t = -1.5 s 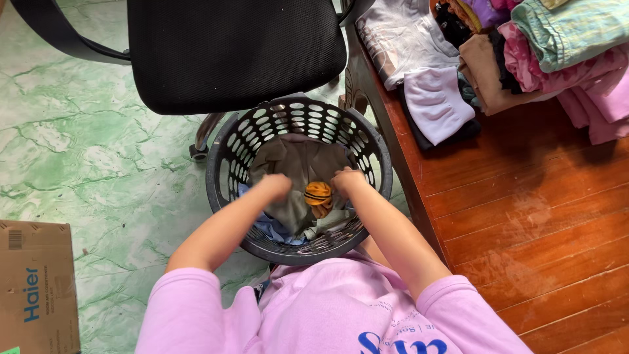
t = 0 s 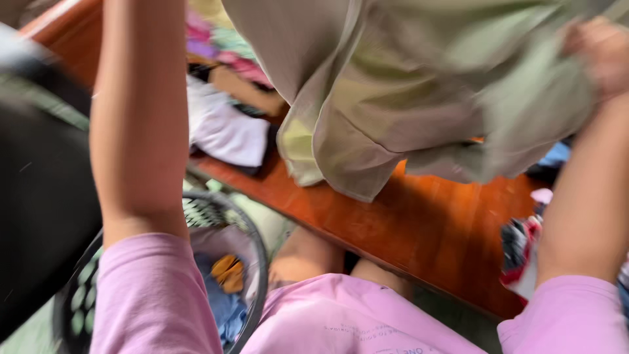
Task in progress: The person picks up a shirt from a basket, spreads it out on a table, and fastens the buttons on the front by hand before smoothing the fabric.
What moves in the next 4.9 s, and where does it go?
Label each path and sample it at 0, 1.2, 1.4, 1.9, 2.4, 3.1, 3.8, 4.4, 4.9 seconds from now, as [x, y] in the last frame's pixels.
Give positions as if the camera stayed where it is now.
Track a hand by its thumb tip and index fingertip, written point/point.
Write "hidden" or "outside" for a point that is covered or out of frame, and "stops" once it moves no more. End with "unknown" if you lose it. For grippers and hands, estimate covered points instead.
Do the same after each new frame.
light green button-up shirt: [413, 88] [455, 133] [450, 136] [421, 164] [418, 168] [404, 146] [392, 144] [416, 150] [407, 152]
left hand: outside [378, 119]/[381, 121] [372, 113]/[378, 110] [324, 103]/[330, 86] [416, 120]/[429, 117] [352, 70]/[354, 78] [383, 107]/[390, 103] [414, 102]/[417, 94] [396, 160]/[383, 134]

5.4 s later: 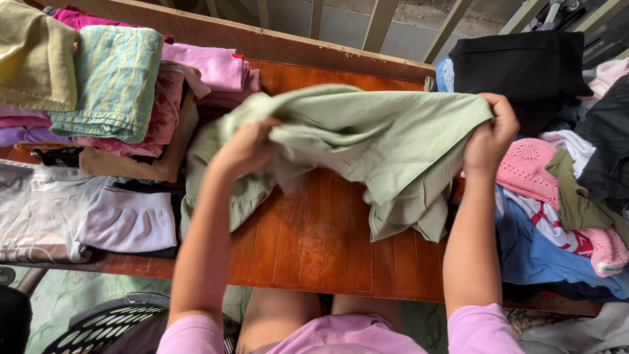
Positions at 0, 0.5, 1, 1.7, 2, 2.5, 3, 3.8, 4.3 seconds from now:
light green button-up shirt: [344, 143] [341, 164] [337, 193] [326, 174] [325, 176] [326, 176] [333, 169] [323, 167] [327, 169]
left hand: [270, 141]/[275, 123] [257, 84]/[248, 74] [335, 173]/[334, 134] [271, 93]/[268, 87] [295, 191]/[300, 176] [321, 143]/[334, 95] [295, 156]/[283, 137] [231, 94]/[243, 91] [315, 158]/[301, 145]
right hand: [485, 103]/[478, 99] [463, 111]/[468, 102] [330, 170]/[324, 163] [358, 158]/[353, 143] [341, 221]/[337, 184] [326, 184]/[322, 171] [381, 124]/[357, 120] [367, 160]/[367, 143] [346, 168]/[344, 150]

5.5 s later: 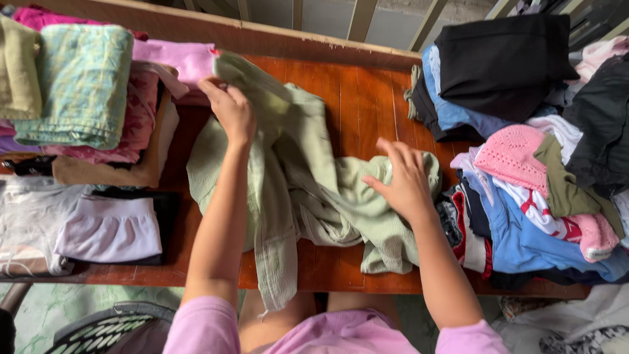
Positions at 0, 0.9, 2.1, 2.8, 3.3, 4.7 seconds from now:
left hand: [232, 83]/[223, 80] [334, 177]/[350, 157] [364, 140]/[350, 174] [349, 140]/[359, 154] [304, 135]/[316, 145] [282, 137]/[297, 130]
right hand: [361, 187]/[372, 163] [413, 135]/[423, 125] [412, 142]/[416, 137] [403, 144]/[403, 138] [388, 195]/[401, 156] [403, 148]/[413, 131]

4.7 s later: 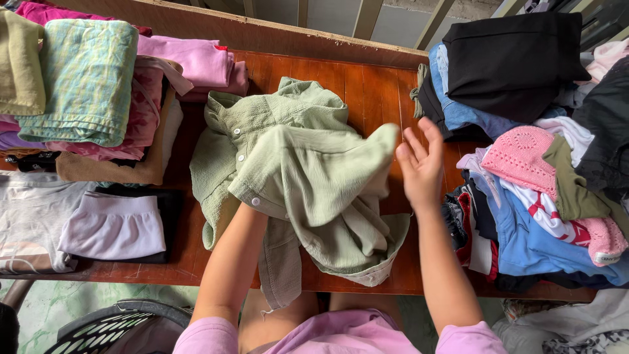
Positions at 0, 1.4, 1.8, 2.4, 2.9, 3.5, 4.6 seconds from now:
light green button-up shirt: [305, 182] [339, 186] [326, 184] [324, 187] [327, 176] stops
left hand: [285, 137]/[300, 130] [307, 133]/[313, 124] [327, 132]/[331, 113] [253, 143]/[242, 141] [312, 175]/[310, 152] [329, 122]/[306, 117] [294, 87]/[295, 85]
right hand: [408, 149]/[417, 132] [484, 137]/[482, 134] [336, 148]/[347, 123] [342, 144]/[356, 104] [385, 137]/[380, 121] [391, 124]/[404, 131] [366, 160]/[371, 148]

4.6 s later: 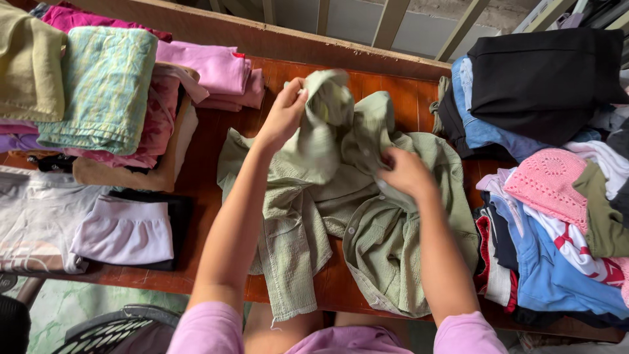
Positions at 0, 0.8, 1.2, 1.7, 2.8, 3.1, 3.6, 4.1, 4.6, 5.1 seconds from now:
left hand: [307, 95]/[309, 92] [255, 168]/[247, 129] [299, 125]/[293, 118] [309, 126]/[323, 102] [341, 163]/[337, 160] [339, 163]/[339, 163] [345, 167]/[340, 168] [347, 169]/[344, 165] [346, 165]/[345, 165] [351, 167]/[350, 165]
right hand: [379, 171]/[385, 159] [360, 158]/[366, 151] [360, 154]/[366, 153] [374, 145]/[378, 142] [355, 166]/[356, 161] [355, 166]/[358, 163] [354, 166]/[355, 162] [354, 165]/[354, 161] [354, 165]/[354, 158] [361, 163]/[362, 161]

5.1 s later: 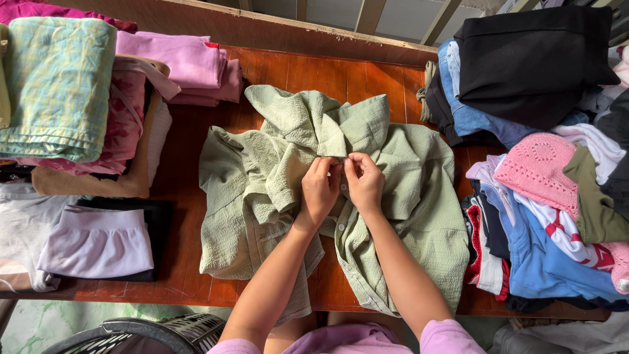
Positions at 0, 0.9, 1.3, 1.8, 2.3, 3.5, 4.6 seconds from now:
left hand: [336, 164]/[335, 162] [329, 186]/[323, 173] [326, 165]/[327, 167] [330, 167]/[326, 165] [331, 175]/[332, 169] [334, 172]/[330, 168] [311, 181]/[306, 166]
right hand: [346, 160]/[347, 157] [342, 183]/[347, 175] [342, 172]/[345, 170] [340, 171]/[341, 169] [343, 169]/[343, 167] [340, 171]/[340, 165] [352, 169]/[352, 162]

